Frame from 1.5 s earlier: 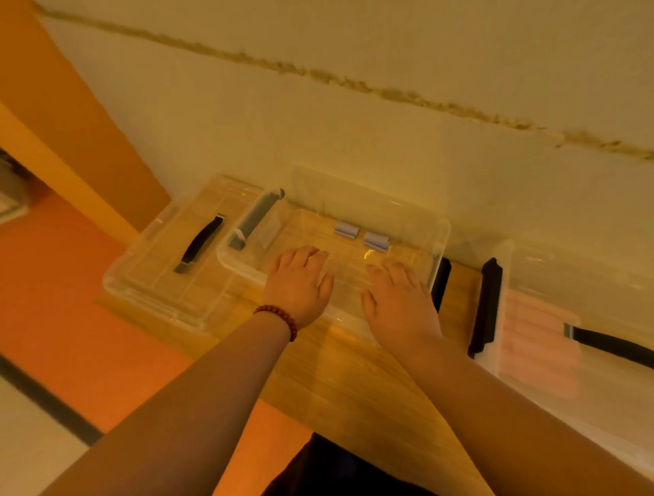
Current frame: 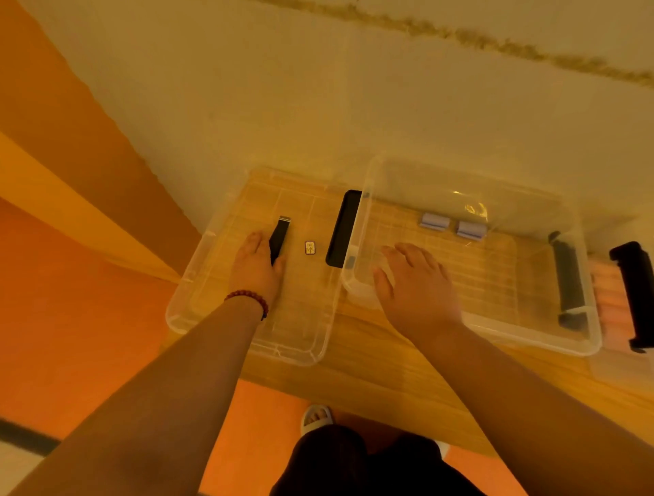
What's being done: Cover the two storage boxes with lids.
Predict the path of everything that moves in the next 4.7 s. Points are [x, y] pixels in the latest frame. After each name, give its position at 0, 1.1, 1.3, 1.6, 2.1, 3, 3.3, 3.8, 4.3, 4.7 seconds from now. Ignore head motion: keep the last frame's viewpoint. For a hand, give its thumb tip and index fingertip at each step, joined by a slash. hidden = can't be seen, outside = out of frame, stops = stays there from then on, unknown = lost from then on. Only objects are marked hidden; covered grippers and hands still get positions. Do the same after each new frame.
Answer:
clear plastic lid with black handle: [268, 261] [204, 250] [201, 254] [192, 254] [241, 247] [462, 266] [498, 274] [485, 252] [472, 267] [472, 270]
left hand: [280, 253]/[260, 229] [207, 241]/[196, 226] [207, 239]/[196, 219] [200, 243]/[187, 218] [241, 238]/[232, 206] [458, 254]/[462, 222] [496, 258]/[514, 231] [471, 242]/[463, 208] [463, 259]/[457, 223] [390, 227]/[382, 187]
right hand: [379, 267]/[383, 246] [381, 267]/[386, 245] [370, 266]/[376, 244] [355, 265]/[362, 244] [390, 271]/[397, 244] outside/[643, 221] [570, 271]/[565, 237] [523, 260]/[525, 224] [489, 282]/[498, 240] [444, 256]/[455, 216]

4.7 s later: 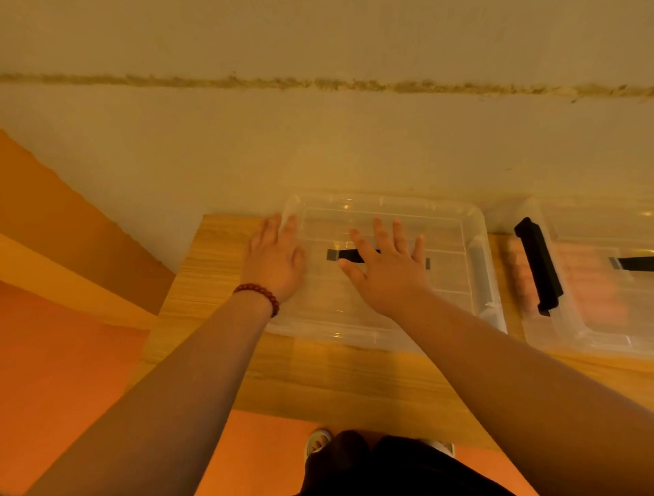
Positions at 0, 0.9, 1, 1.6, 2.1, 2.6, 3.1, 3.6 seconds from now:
clear plastic lid with black handle: [380, 268] [380, 268] [380, 268] [380, 268] [380, 268] [380, 268] [380, 268] [411, 262]
clear storage box with black latches and purple items: [380, 278] [380, 278] [380, 278] [380, 278] [380, 278] [380, 278] [380, 278] [412, 271]
left hand: [299, 243]/[289, 211] [284, 245]/[279, 236] [283, 245]/[280, 235] [364, 251]/[355, 213] [387, 265]/[376, 231] [386, 265]/[376, 231] [391, 264]/[381, 231] [423, 260]/[410, 227]
right hand: [341, 259]/[352, 224] [305, 260]/[317, 227] [306, 261]/[317, 227] [435, 246]/[465, 214] [474, 257]/[494, 243] [483, 261]/[506, 236] [487, 258]/[505, 228] [530, 254]/[557, 239]

